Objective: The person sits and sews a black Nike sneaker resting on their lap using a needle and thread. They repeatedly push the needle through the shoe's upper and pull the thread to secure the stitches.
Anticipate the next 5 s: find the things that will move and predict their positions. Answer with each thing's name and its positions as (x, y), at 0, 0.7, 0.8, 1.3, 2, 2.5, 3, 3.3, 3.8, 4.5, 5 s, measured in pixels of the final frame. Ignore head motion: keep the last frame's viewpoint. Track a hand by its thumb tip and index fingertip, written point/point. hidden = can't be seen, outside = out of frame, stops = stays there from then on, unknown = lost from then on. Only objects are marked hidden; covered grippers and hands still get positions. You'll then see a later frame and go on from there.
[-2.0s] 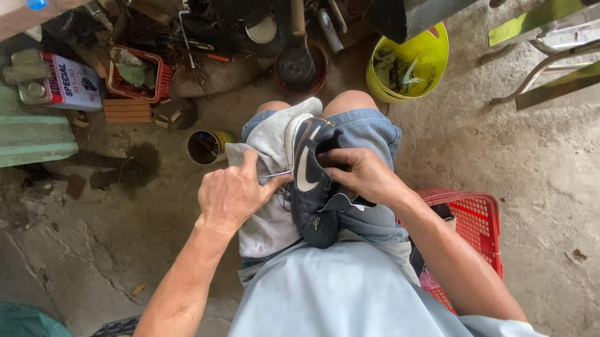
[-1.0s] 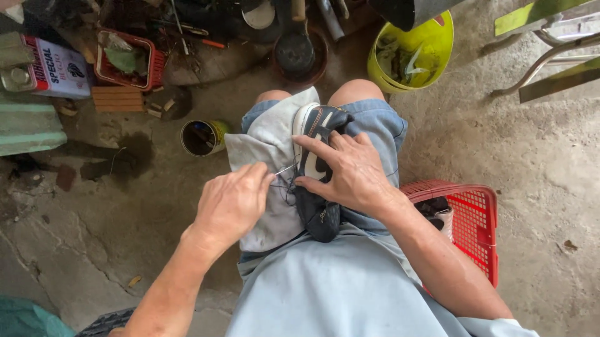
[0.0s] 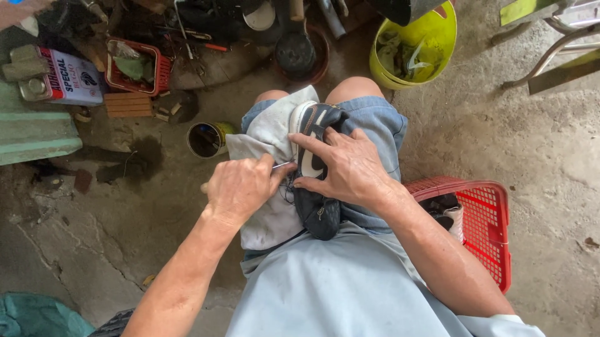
wooden-handled stitching awl: (267, 170) (258, 189) (264, 188) (280, 170) (283, 172) (272, 188) (261, 203) (248, 196) (281, 182) (235, 198) (270, 192)
black sewing thread: (288, 191) (287, 190) (287, 191) (289, 187) (290, 184) (287, 186) (284, 185) (281, 183) (291, 175) (284, 182) (285, 171)
left hand: (289, 166)/(262, 173) (278, 173)/(280, 175) (280, 176)/(283, 178) (283, 172)/(284, 173) (287, 169)/(289, 171) (276, 183)/(273, 186) (273, 202)/(264, 212) (267, 187)/(266, 192) (294, 173)/(284, 182) (254, 178)/(252, 176) (296, 180)/(270, 156)
right hand: (296, 184)/(291, 133) (299, 187)/(297, 126) (299, 187)/(297, 120) (300, 186)/(301, 113) (300, 185)/(303, 113) (301, 184)/(305, 111) (300, 184)/(304, 113) (300, 184)/(303, 111) (299, 184)/(303, 113) (329, 163)/(336, 111) (360, 179)/(360, 182)

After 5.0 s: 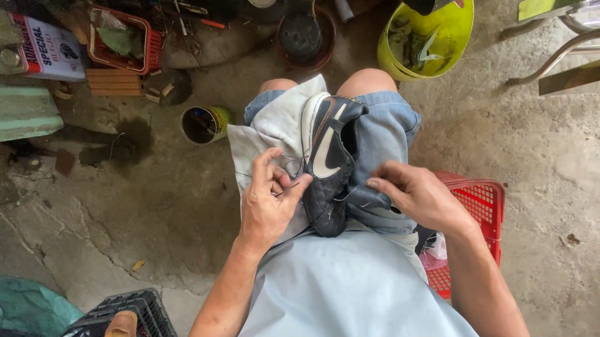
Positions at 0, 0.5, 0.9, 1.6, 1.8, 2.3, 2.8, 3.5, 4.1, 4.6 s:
wooden-handled stitching awl: (277, 191) (271, 188) (278, 180) (285, 191) (288, 195) (216, 206) (132, 218) (271, 190) (288, 194) (295, 201)
black sewing thread: (292, 168) (292, 167) (300, 164) (290, 175) (288, 176) (293, 184) (274, 165) (290, 164) (268, 168) (271, 173)
left hand: (306, 179)/(279, 152) (299, 176)/(279, 148) (299, 160)/(303, 152) (295, 184)/(281, 210) (303, 188)/(293, 186) (260, 207)/(260, 208) (104, 188)/(128, 208) (291, 170)/(289, 148) (294, 171)/(304, 163) (296, 174)/(303, 162)
right hand: (372, 180)/(371, 182) (438, 150)/(446, 137) (349, 165)/(349, 137) (318, 145)/(346, 157) (321, 148)/(338, 161) (334, 157)/(348, 164) (390, 140)/(410, 149) (344, 157)/(339, 155) (363, 163)/(384, 178) (372, 159)/(346, 146)

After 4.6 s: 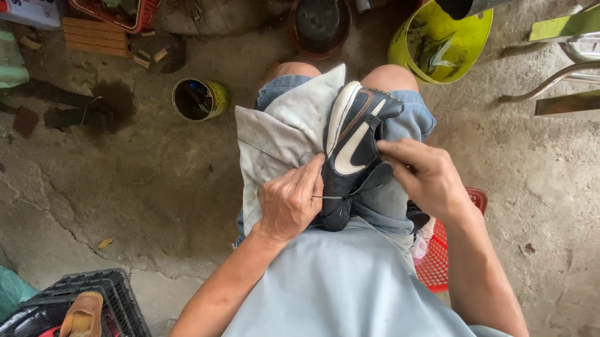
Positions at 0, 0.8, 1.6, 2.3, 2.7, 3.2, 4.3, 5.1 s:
black Nike sneaker: (348, 154) (358, 158) (383, 161) (358, 166) (353, 159) (351, 159) (346, 156) (347, 155)
wooden-handled stitching awl: (312, 197) (322, 204) (353, 213) (323, 237) (286, 208) (311, 193) (288, 186) (289, 182)
black sewing thread: (288, 164) (296, 167) (304, 167) (306, 183) (310, 170) (301, 154) stops
left hand: (315, 169)/(325, 157) (330, 174)/(333, 167) (369, 184)/(350, 208) (351, 215)/(342, 225) (307, 180)/(308, 184) (336, 191)/(327, 162) (312, 175)/(315, 165) (285, 192)/(310, 170)
right hand: (394, 161)/(372, 145) (390, 177)/(390, 168) (409, 176)/(407, 175) (350, 185)/(362, 174) (351, 174)/(361, 149) (348, 169)/(354, 150) (333, 172)/(343, 147) (332, 170)/(343, 163)

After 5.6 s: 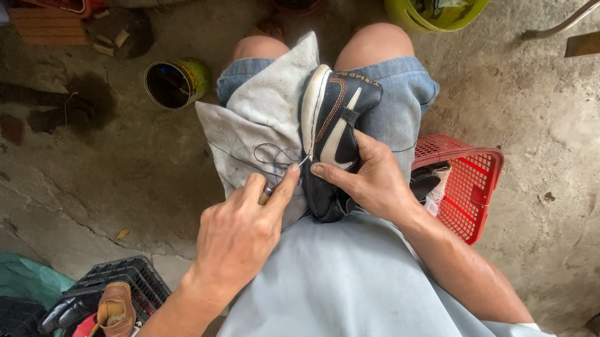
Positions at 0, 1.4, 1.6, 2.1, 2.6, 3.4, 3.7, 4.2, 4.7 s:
black Nike sneaker: (333, 142) (323, 146) (317, 146) (317, 148) (322, 145) (326, 142) stops
wooden-handled stitching awl: (268, 192) (283, 163) (284, 170) (289, 168) (295, 163) (300, 158) (297, 164) (293, 164) (287, 163)
black sewing thread: (272, 156) (272, 156) (272, 156) (272, 175) (261, 153) (266, 146) (265, 146) (264, 147) (266, 141)
left hand: (270, 199)/(293, 167) (275, 182)/(300, 160) (279, 183)/(281, 173) (277, 183)/(284, 175) (283, 177)/(288, 176) (287, 170)/(296, 169) (303, 168)/(289, 173) (313, 164)/(286, 171) (300, 165)/(277, 176)
right hand: (315, 166)/(326, 157) (401, 143)/(412, 114) (500, 111)/(523, 88) (415, 173)/(410, 169) (348, 146)/(334, 136) (339, 157)/(331, 152) (354, 153)/(342, 147) (346, 154)/(340, 154) (343, 152)/(335, 149)

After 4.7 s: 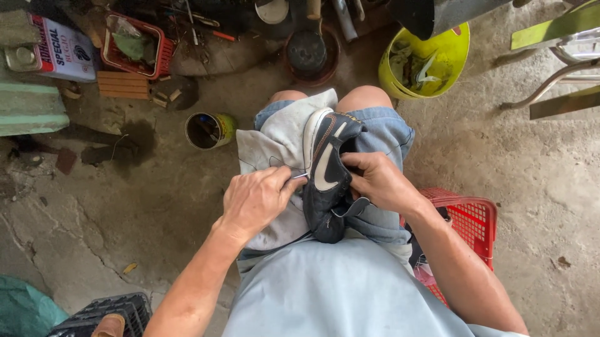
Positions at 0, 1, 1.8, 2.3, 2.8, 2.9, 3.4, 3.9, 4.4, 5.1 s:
wooden-handled stitching awl: (291, 178) (269, 183) (276, 217) (274, 232) (265, 209) (263, 225) (282, 194) (268, 203) (254, 212) (291, 206)
black sewing thread: (276, 162) (284, 181) (274, 182) (284, 183) (288, 184) (287, 178) (295, 178) (288, 178) (286, 178) (263, 186)
left hand: (301, 179)/(282, 189) (304, 203)/(260, 140) (293, 202)/(297, 201) (290, 211)/(273, 238) (264, 191)/(274, 181) (288, 205)/(301, 200) (286, 180)/(285, 173) (197, 221)/(201, 212) (267, 190)/(264, 177) (298, 185)/(304, 176)
right hand: (337, 175)/(331, 172) (397, 156)/(404, 137) (308, 189)/(359, 126) (306, 185)/(359, 125) (359, 169)/(359, 151) (360, 178)/(360, 157) (369, 167)/(380, 172) (429, 138)/(437, 142) (349, 165)/(338, 154) (412, 148)/(404, 171)

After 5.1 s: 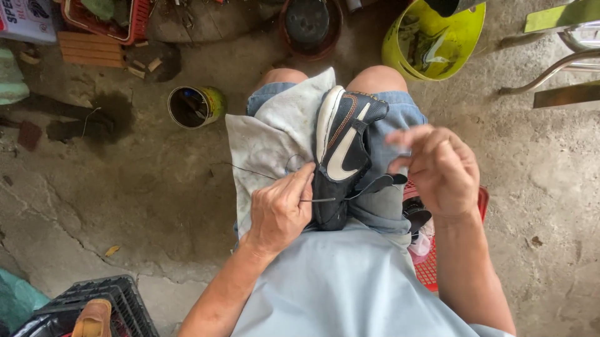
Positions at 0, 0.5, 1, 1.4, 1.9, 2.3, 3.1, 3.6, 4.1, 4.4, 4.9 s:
black Nike sneaker: (341, 156) (348, 157) (354, 163) (344, 166) (346, 163) (345, 164) (344, 163) stops
wooden-handled stitching awl: (302, 200) (313, 207) (311, 224) (308, 232) (309, 220) (311, 219) (313, 216) (302, 210) (280, 196) (288, 195) (278, 197)
black sewing thread: (267, 175) (285, 174) (273, 180) (283, 179) stops
left hand: (310, 177)/(316, 168) (316, 178)/(323, 167) (325, 192)/(328, 188) (322, 203)/(325, 198) (324, 194)/(325, 191) (325, 193)/(326, 192) (326, 192)/(327, 191) (320, 190)/(325, 181) (289, 208)/(292, 174) (289, 208)/(306, 186) (277, 206)/(303, 183)
right hand: (442, 144)/(428, 167) (426, 127)/(423, 144) (362, 185)/(368, 162) (335, 191)/(347, 176) (340, 177)/(345, 163) (345, 182)/(345, 163) (343, 178)/(344, 154) (335, 186)/(341, 159) (326, 188)/(343, 159) (327, 185)/(339, 158) (327, 183)/(332, 151)

